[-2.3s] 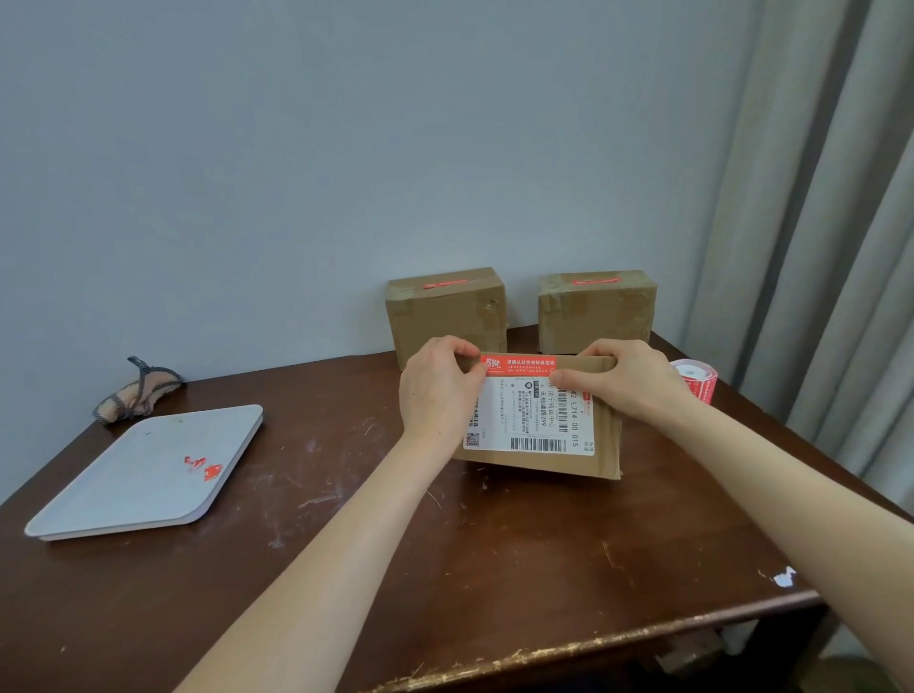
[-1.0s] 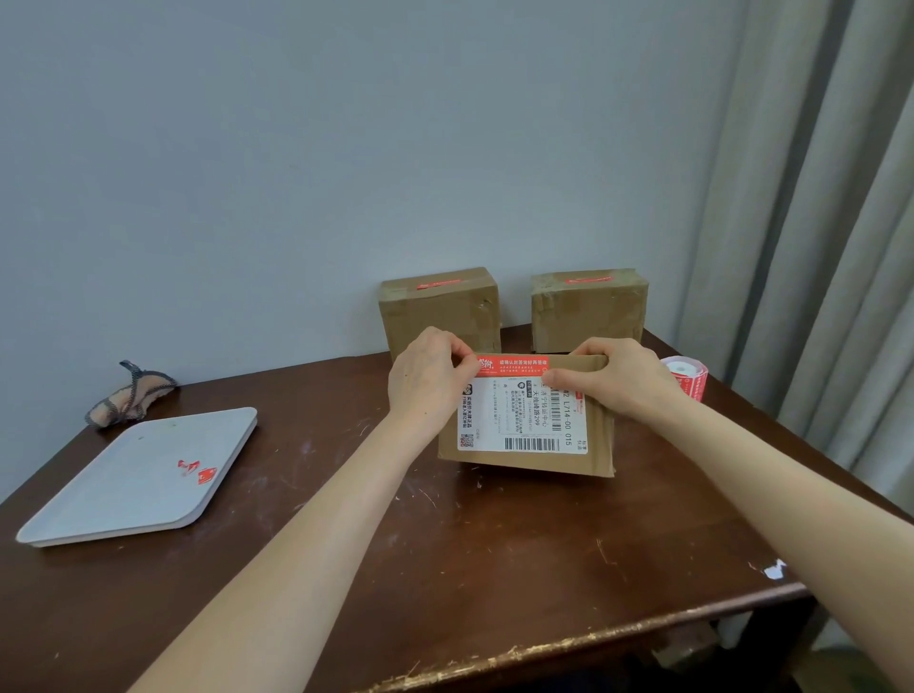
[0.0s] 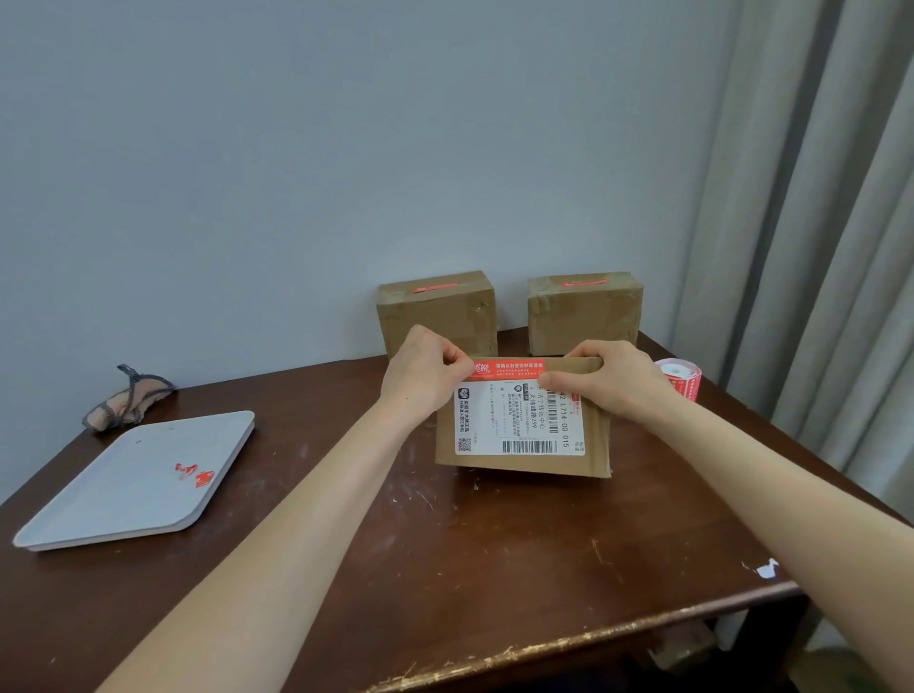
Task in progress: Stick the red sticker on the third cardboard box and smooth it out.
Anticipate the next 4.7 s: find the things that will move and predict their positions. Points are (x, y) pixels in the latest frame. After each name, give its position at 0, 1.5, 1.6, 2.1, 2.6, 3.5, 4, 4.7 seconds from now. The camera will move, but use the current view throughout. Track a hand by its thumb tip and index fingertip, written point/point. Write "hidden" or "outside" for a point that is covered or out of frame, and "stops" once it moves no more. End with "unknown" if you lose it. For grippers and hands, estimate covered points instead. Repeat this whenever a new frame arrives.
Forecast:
cardboard box with white shipping labels: (523, 417) (524, 418) (523, 418) (525, 420) (541, 428) stops
red sticker: (506, 370) (507, 370) (507, 370) (496, 364) (506, 349) (536, 378) stops
left hand: (466, 353)/(466, 380) (477, 354)/(474, 364) (476, 354)/(473, 363) (470, 354)/(468, 367) (477, 341)/(474, 348) (506, 367)/(490, 340) (506, 372)/(494, 347) (524, 407)/(505, 376)
right hand: (534, 375)/(560, 372) (537, 377)/(560, 371) (535, 378)/(559, 370) (537, 381)/(561, 373) (568, 400)/(574, 367) (548, 367)/(560, 370) (549, 379)/(565, 376) (560, 367)/(578, 354)

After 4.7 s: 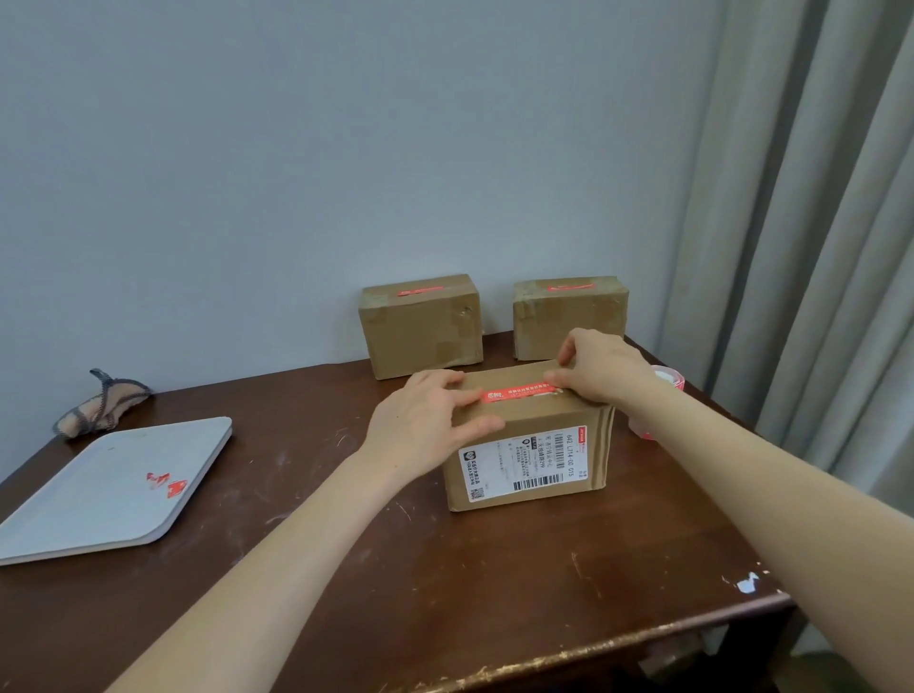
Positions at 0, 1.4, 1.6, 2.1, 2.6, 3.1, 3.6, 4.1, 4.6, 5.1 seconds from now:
left hand: (502, 417)/(484, 384) (511, 435)/(484, 372) (509, 428)/(485, 365) (517, 428)/(518, 374) (507, 428)/(486, 372) (516, 432)/(495, 372) (509, 429)/(482, 368) (512, 433)/(488, 371) (515, 434)/(511, 369) (505, 428)/(493, 377)
right hand: (541, 374)/(559, 361) (522, 443)/(533, 379) (524, 441)/(541, 370) (518, 434)/(511, 378) (527, 440)/(547, 372) (521, 442)/(538, 376) (529, 443)/(549, 372) (522, 442)/(539, 374) (528, 441)/(519, 368) (533, 439)/(539, 379)

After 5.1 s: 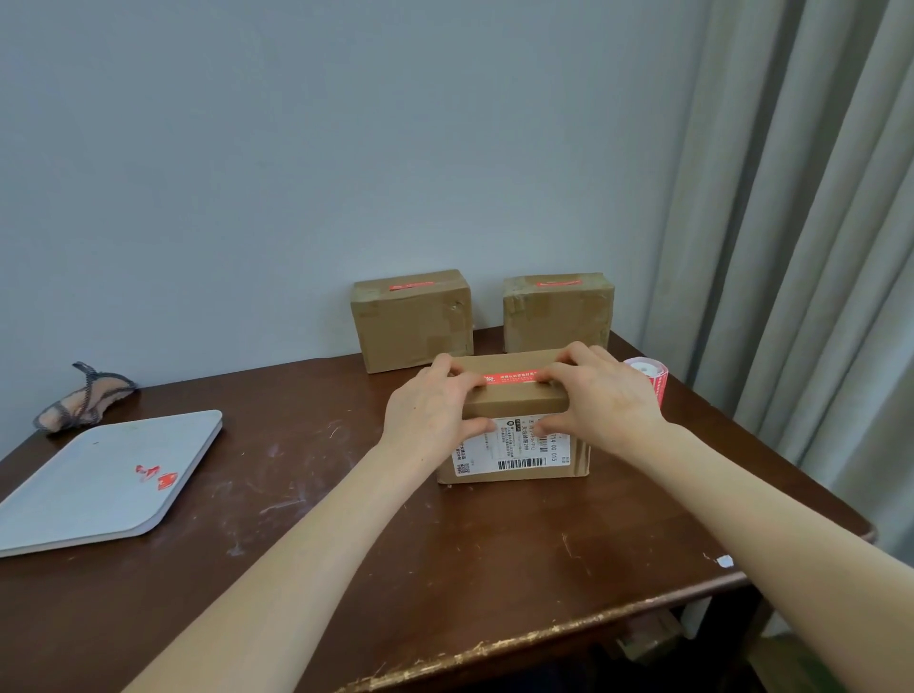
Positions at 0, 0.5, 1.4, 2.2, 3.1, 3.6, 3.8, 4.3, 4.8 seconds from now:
cardboard box with white shipping labels: (514, 419) (514, 418) (513, 418) (505, 359) stops
red sticker: (511, 379) (513, 378) (510, 378) (503, 321) (483, 321) stops
left hand: (499, 416)/(487, 367) (497, 414)/(481, 368) (500, 419)/(488, 361) (486, 345)/(480, 315) (413, 314)/(402, 277) (407, 313)/(400, 282) (407, 313)/(396, 285) (403, 313)/(381, 289) (410, 319)/(392, 287)
right hand: (526, 427)/(531, 370) (528, 427)/(537, 373) (521, 427)/(527, 363) (521, 351)/(527, 321) (411, 321)/(424, 278) (409, 316)/(408, 286) (409, 316)/(411, 286) (415, 314)/(430, 287) (414, 317)/(430, 289)

